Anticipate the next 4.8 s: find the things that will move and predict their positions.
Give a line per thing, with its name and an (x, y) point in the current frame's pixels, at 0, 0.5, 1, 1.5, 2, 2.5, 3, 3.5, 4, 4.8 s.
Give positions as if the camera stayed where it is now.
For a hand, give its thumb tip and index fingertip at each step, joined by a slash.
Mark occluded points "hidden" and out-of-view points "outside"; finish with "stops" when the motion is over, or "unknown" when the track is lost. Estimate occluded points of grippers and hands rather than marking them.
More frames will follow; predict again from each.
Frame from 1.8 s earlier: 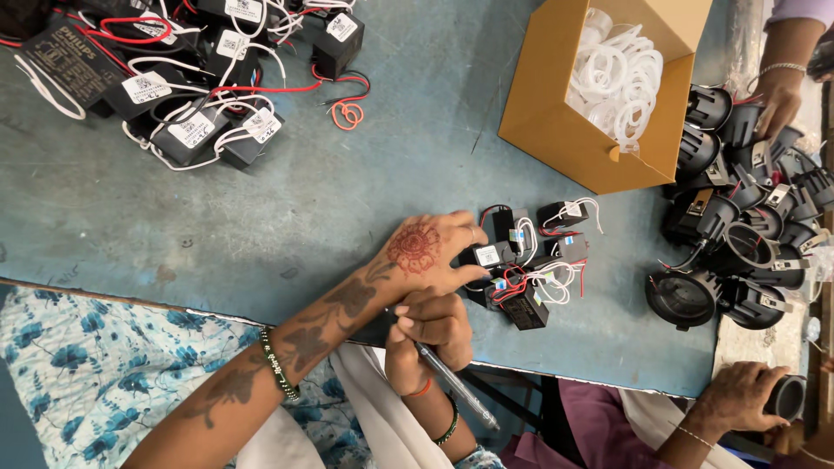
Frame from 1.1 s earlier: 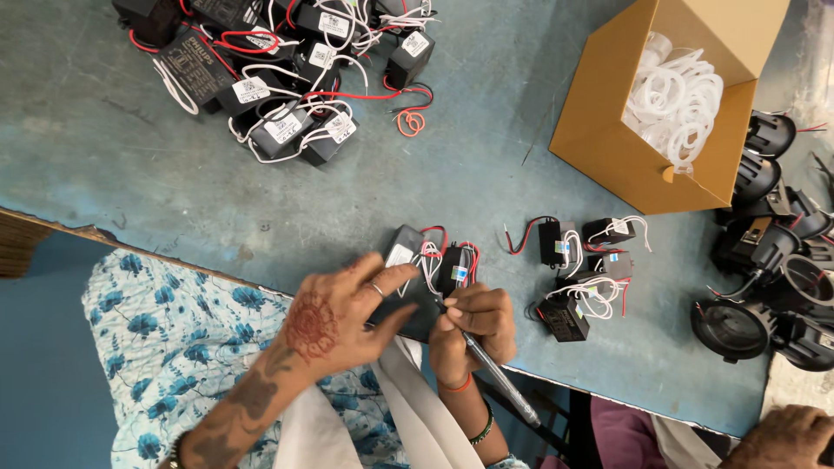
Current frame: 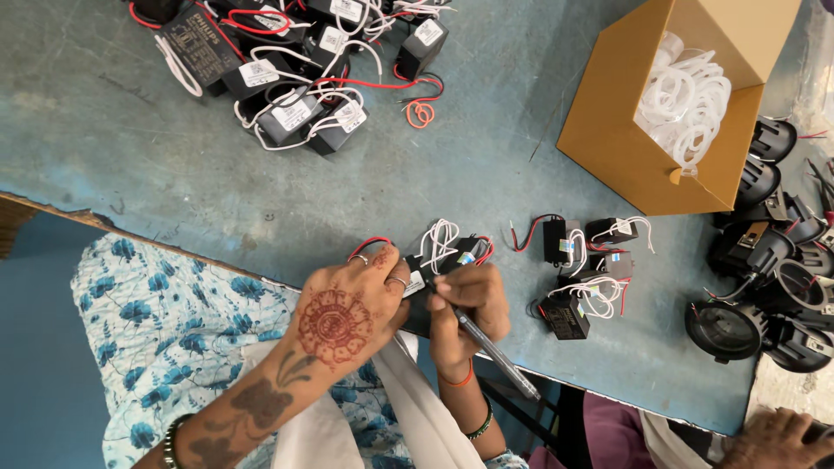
left hand: (397, 302)/(395, 278) (400, 301)/(408, 267) stops
right hand: (437, 290)/(448, 293) (453, 284)/(458, 283) (454, 294)/(462, 291) (447, 301)/(454, 301) (432, 295)/(440, 299) (432, 294)/(438, 296) (434, 295)/(440, 297) (438, 294)/(444, 297) (448, 294)/(449, 294) (447, 289)/(451, 292)

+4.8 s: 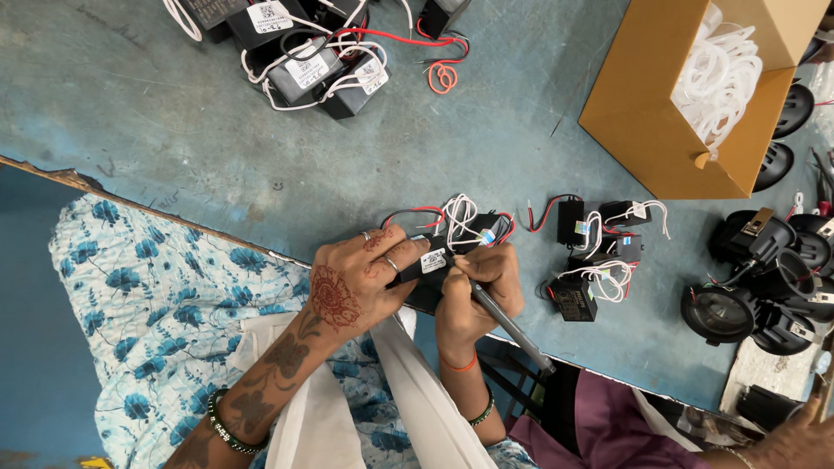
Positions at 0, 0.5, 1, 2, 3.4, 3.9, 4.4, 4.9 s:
grey marker pen: (507, 323) (513, 330) (499, 329) (506, 339) (518, 346) (517, 337) stops
black LED driver with wires: (425, 261) (426, 261) (425, 260) (425, 259) (401, 66) stops
black LED driver with wires: (483, 231) (483, 231) (483, 231) (483, 231) (434, 235) (415, 222) (418, 231) (411, 232)
left hand: (412, 277)/(423, 244) (413, 276)/(424, 244) (411, 275)/(423, 245) (415, 275)/(423, 243) (434, 228)/(424, 214) (412, 249)/(417, 226) (406, 256)/(423, 203) (404, 220)/(400, 176)
right hand: (459, 268)/(463, 271) (462, 275)/(466, 277) (448, 276)/(454, 277) (457, 286)/(466, 288) (483, 296)/(491, 293) (484, 293)/(490, 289) (481, 290)/(488, 287) (480, 286)/(485, 285)

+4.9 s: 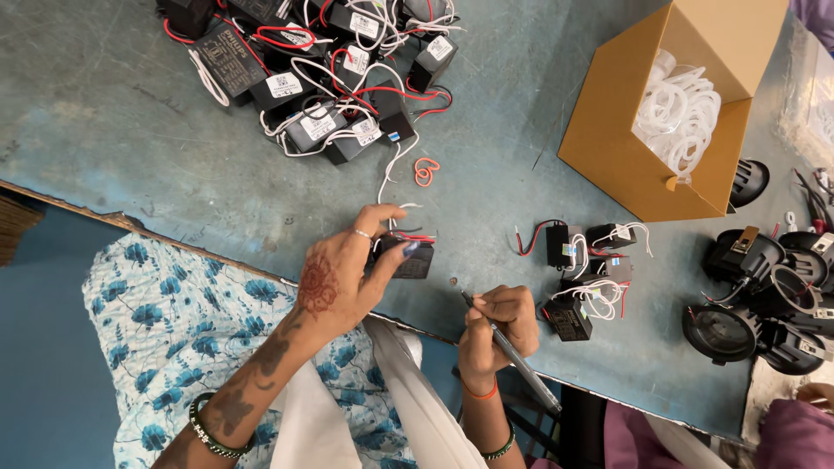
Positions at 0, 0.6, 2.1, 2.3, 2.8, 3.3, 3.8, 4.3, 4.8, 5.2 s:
grey marker pen: (513, 354) (450, 348) (492, 331) (504, 341) (498, 349) (498, 349) (500, 348) (505, 351) stops
black LED driver with wires: (408, 258) (412, 258) (427, 269) (429, 272) stops
left hand: (402, 247)/(396, 209) (414, 212)/(399, 209) (425, 287)/(439, 250) (419, 290)/(438, 255) stops
right hand: (477, 308)/(481, 306) (434, 275)/(443, 252) (452, 287)/(459, 284) (454, 291)/(462, 297) (446, 295)/(452, 300) (444, 296)/(452, 298) (444, 295)/(452, 298) (448, 297)/(455, 301) stops

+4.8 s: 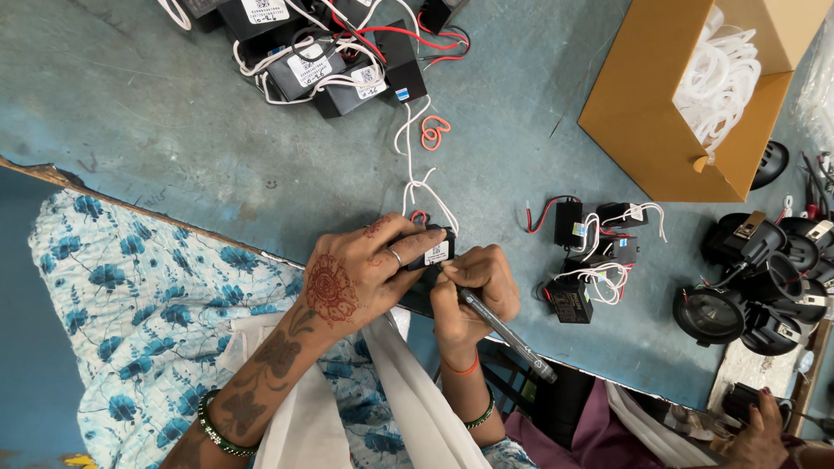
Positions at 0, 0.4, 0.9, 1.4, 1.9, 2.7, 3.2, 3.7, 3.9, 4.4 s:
grey marker pen: (504, 331) (509, 334) (510, 330) (512, 330) (514, 330) (513, 359) (511, 367) (514, 362) (516, 357) (517, 348)
black LED driver with wires: (434, 248) (434, 248) (433, 248) (434, 248) (433, 248) (452, 153) (469, 71) stops
black LED driver with wires: (569, 224) (569, 224) (569, 224) (569, 224) (569, 224) (569, 224) (533, 228) (437, 221) (439, 225) (431, 249)
left hand: (420, 269)/(442, 233) (419, 267)/(440, 233) (418, 270)/(441, 233) (418, 267)/(441, 233) (418, 266)/(441, 232) (475, 129)/(520, 102) (509, 221)/(539, 213) (427, 241)/(414, 186) (443, 241)/(437, 201) (422, 271)/(433, 228)
right hand: (449, 274)/(457, 278) (453, 270)/(461, 278) (452, 270)/(460, 277) (457, 270)/(463, 276) (458, 270)/(463, 275) (475, 296)/(483, 302) (477, 303)/(485, 311) (480, 302)/(487, 303) (482, 299)/(489, 298) (484, 286)/(489, 291)

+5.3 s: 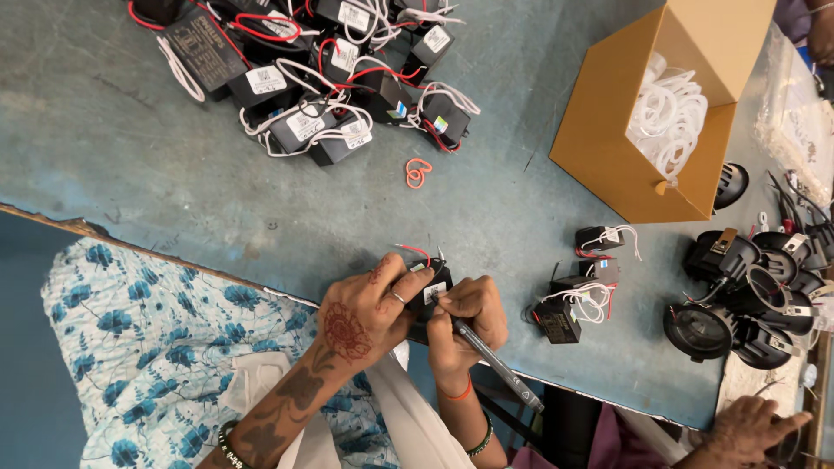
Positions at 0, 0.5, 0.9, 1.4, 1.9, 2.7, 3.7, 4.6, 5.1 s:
grey marker pen: (496, 363) (495, 362) (497, 361) (499, 359) (499, 356) (501, 354) (494, 392) (485, 420) (490, 395)
black LED driver with wires: (429, 288) (431, 287) (432, 288) (431, 286) (431, 287) (429, 286) (403, 71) (407, 55) (407, 55)
black LED driver with wires: (556, 322) (556, 322) (556, 322) (556, 322) (556, 322) (556, 322) (556, 322) (510, 283) (407, 263)
left hand: (407, 302)/(427, 271) (416, 301)/(430, 271) (409, 300)/(430, 269) (409, 300)/(428, 270) (406, 302)/(429, 271) (405, 303)/(427, 271) (436, 113)/(465, 85) (503, 296)/(501, 267) (416, 230)/(393, 193)
right hand: (444, 307)/(451, 310) (441, 305)/(450, 306) (441, 305)/(450, 309) (445, 301)/(452, 309) (448, 297)/(455, 306) (450, 296)/(455, 304) (460, 325)/(468, 333) (445, 357)/(455, 354) (461, 333)/(466, 336)

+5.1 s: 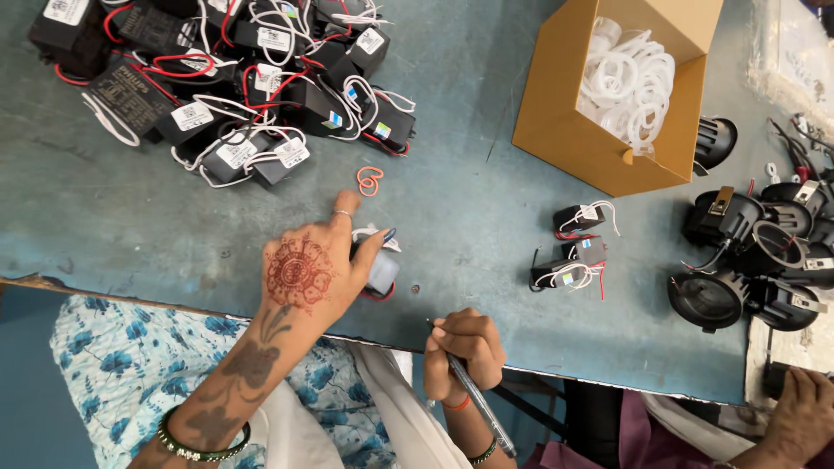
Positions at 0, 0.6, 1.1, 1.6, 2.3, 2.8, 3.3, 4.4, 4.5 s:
grey marker pen: (474, 393) (483, 386) (483, 387) (481, 379) (485, 378) (484, 379) (476, 385) (474, 368) (473, 370)
black LED driver with wires: (375, 271) (377, 252) (357, 260) (361, 257) (332, 260) (380, 272) (387, 280) (387, 293) (387, 292)
left hand: (381, 237)/(354, 203) (379, 276)/(381, 222) (365, 297)/(391, 238) (357, 277)/(346, 241) (347, 270)/(294, 227) (387, 290)/(386, 253) (379, 296)/(400, 284) (385, 309)/(389, 290) (385, 309)/(387, 289)
right hand: (440, 334)/(444, 336) (441, 324)/(449, 330) (440, 322)/(448, 328) (441, 320)/(446, 325) (442, 319)/(448, 323) (441, 318)/(448, 321) (429, 325)/(437, 328) (414, 320)/(422, 322) (415, 321)/(420, 322)

